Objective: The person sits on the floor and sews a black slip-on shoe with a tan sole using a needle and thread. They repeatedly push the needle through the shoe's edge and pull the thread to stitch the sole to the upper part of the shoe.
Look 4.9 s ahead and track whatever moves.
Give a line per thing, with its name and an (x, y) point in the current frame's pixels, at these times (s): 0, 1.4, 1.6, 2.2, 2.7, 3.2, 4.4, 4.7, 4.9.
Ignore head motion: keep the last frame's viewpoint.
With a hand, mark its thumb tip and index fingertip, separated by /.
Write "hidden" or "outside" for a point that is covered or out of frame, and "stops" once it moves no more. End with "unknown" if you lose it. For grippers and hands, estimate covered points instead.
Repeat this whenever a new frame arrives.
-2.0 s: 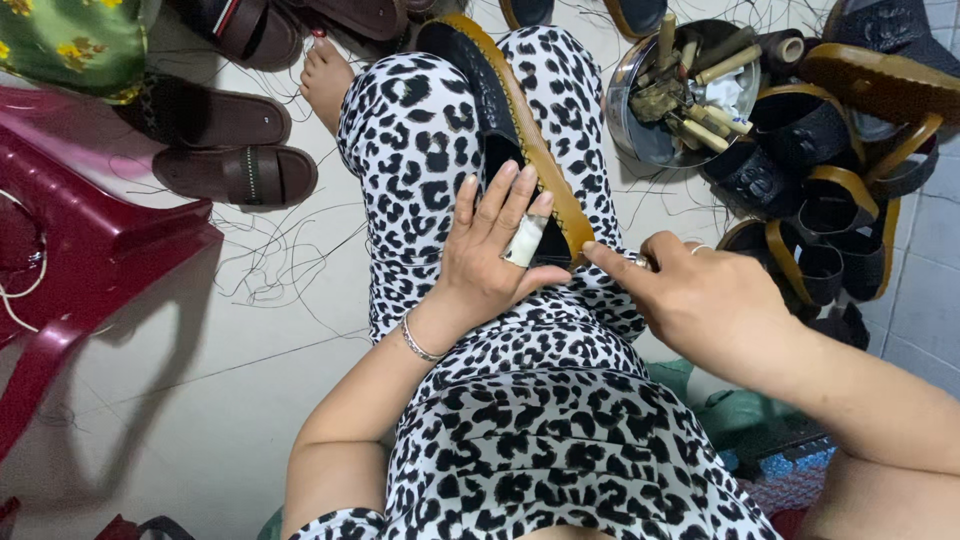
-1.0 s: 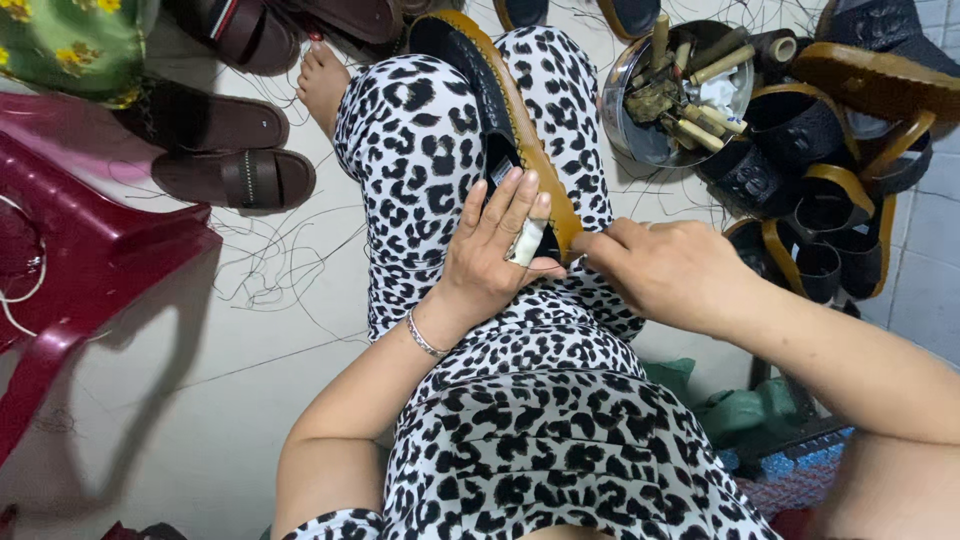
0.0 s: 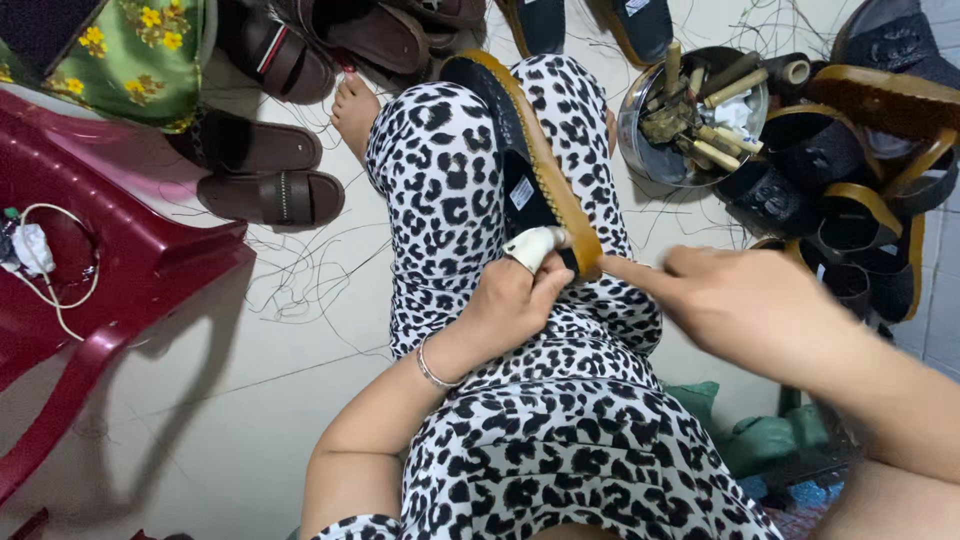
wooden-handled sewing awl: hidden hidden hidden hidden (643, 282) hidden (630, 242) (573, 256) (575, 251)
left hand: (568, 271)/(571, 242) (549, 253)/(524, 271) (497, 259)/(513, 278) (487, 319)/(454, 329) (270, 195)/(309, 178) (566, 266)/(543, 216) (588, 273)/(556, 187) (585, 268)/(556, 198) (560, 289)/(558, 273)
right hand: (703, 300)/(617, 247) (628, 282)/(612, 300) (611, 290)/(577, 285) (928, 109)/(933, 80) (631, 283)/(609, 304) (620, 243)/(608, 251) (657, 267)/(610, 237) (591, 256)/(598, 241) (602, 250)/(607, 241)

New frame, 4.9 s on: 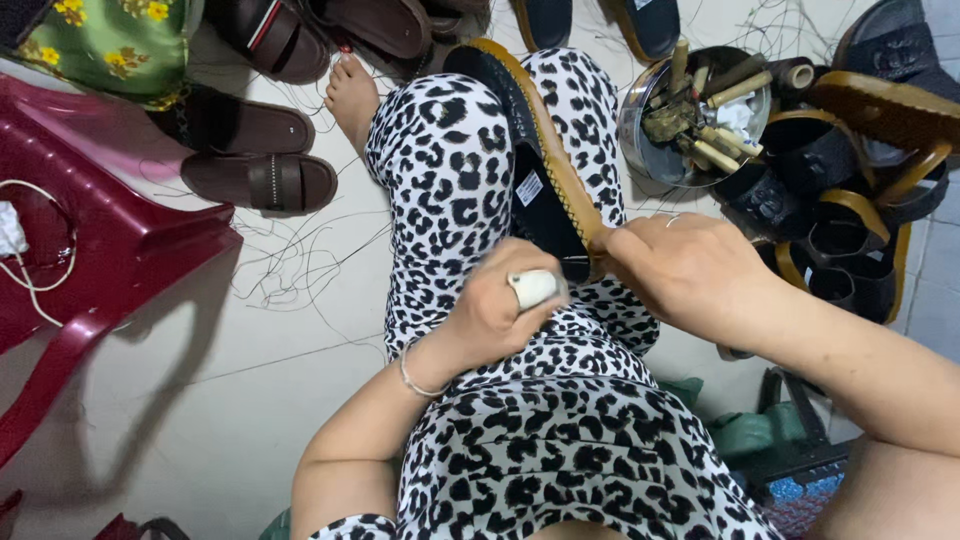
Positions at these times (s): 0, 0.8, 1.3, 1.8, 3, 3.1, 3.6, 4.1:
wooden-handled sewing awl: (582, 258) hidden hidden (691, 275) (944, 146) (946, 150) (638, 283) hidden
black sewing thread: hidden hidden (582, 248) (609, 264) hidden hidden (369, 275) hidden
left hand: (565, 296)/(563, 279) (547, 256)/(549, 212) (527, 253)/(532, 221) (562, 262)/(543, 269) (503, 298)/(481, 321) (499, 319)/(468, 336) (281, 191)/(332, 182) (512, 245)/(524, 216)
right hand: (609, 258)/(614, 249) (705, 261)/(695, 229) (669, 244)/(670, 252) (675, 246)/(668, 279) (915, 114)/(898, 112) (913, 117)/(923, 95) (636, 284)/(612, 300) (653, 247)/(627, 261)

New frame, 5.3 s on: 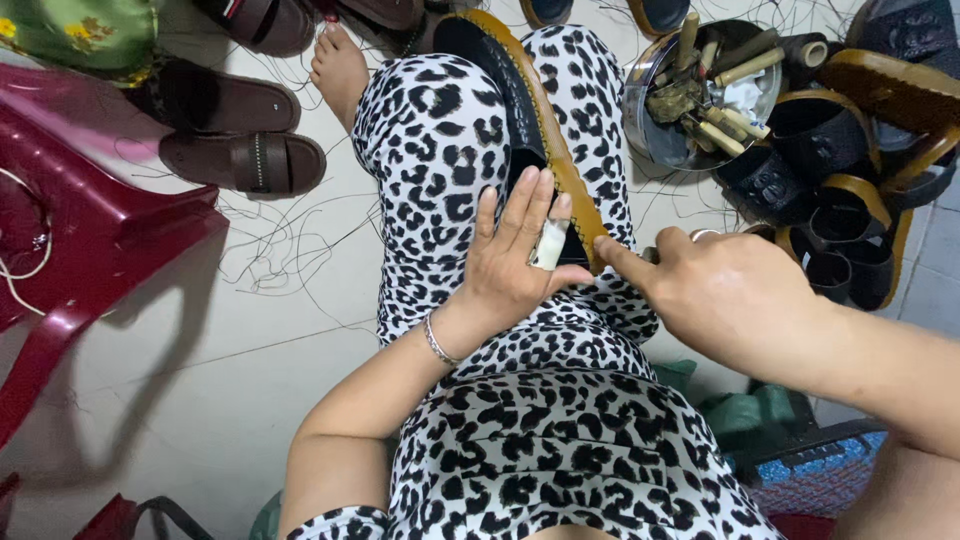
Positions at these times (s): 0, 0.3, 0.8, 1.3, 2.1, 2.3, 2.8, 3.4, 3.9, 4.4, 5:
black slip-on shoe with tan sole: (537, 138) (536, 137) (537, 148) (543, 150) (543, 150) (543, 150) (546, 157) (537, 138) stops
wooden-handled sewing awl: (645, 256) (583, 262) (581, 259) (728, 252) (874, 117) (906, 87) (637, 277) (578, 278) (630, 249) (648, 247) (578, 255)
black sewing thread: hidden hidden (551, 256) (625, 260) (554, 253) (502, 249) (331, 238) hidden hidden hidden (547, 260)
left hand: (597, 285)/(565, 196) (593, 281)/(563, 205) (545, 265)/(554, 254) (503, 230)/(506, 200) (528, 282)/(541, 261) (496, 310)/(488, 330) (252, 206)/(285, 177) (581, 284)/(578, 246) (335, 207)/(305, 191) (602, 290)/(565, 198) (558, 313)/(562, 294)
right hand: (677, 270)/(606, 240) (596, 272)/(602, 249) (612, 261)/(615, 261) (687, 285)/(670, 230) (668, 193)/(668, 190) (853, 71)/(864, 57) (619, 280)/(600, 290) (596, 296)/(580, 309) (648, 271)/(601, 238) (698, 264)/(602, 238) (623, 266)/(616, 254)

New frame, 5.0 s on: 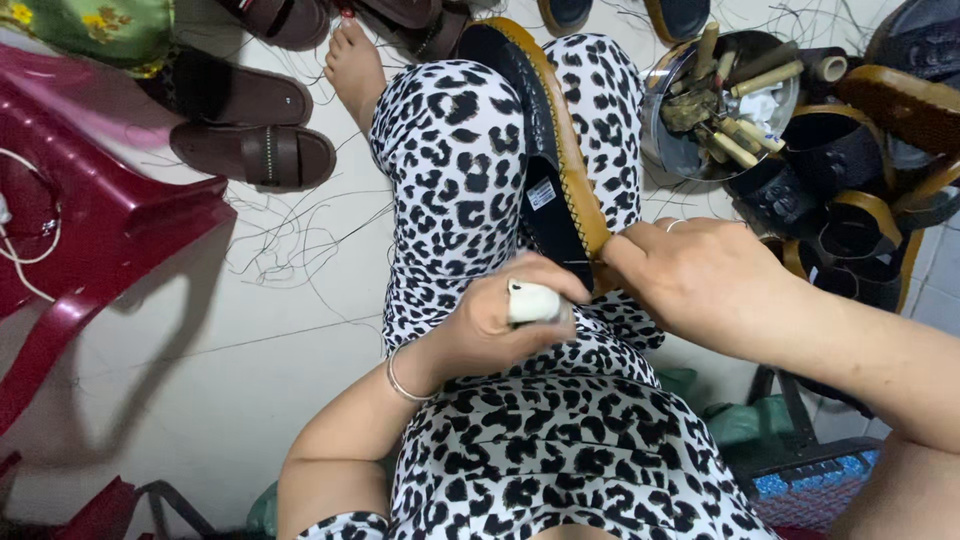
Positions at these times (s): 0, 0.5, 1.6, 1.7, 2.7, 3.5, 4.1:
black slip-on shoe with tan sole: (552, 150) (557, 159) (530, 156) (530, 156) (522, 166) (512, 182) (525, 196)
wooden-handled sewing awl: (588, 262) hidden hidden (725, 233) (546, 306) (549, 318) (584, 311)
black sewing thread: (558, 267) (605, 258) hidden hidden hidden hidden (494, 307)
left hand: (567, 322)/(572, 302) (561, 266)/(568, 231) (354, 229)/(314, 203) (414, 253)/(381, 244) (539, 314)/(493, 316) (554, 343)/(501, 338) (493, 309)/(472, 289)
right hand: (634, 276)/(628, 264) (760, 307)/(681, 232) (847, 200)/(885, 155) (738, 227)/(763, 182) (556, 310)/(529, 292) (535, 319)/(525, 300) (557, 321)/(552, 276)

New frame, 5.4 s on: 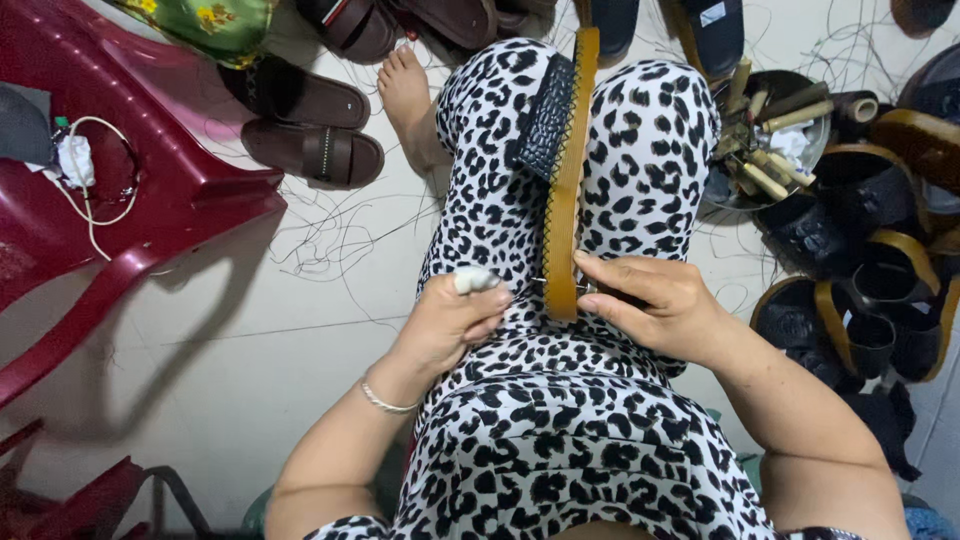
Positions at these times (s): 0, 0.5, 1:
left hand: (509, 295)/(504, 298) (493, 299)/(499, 285) (533, 308)/(537, 267)

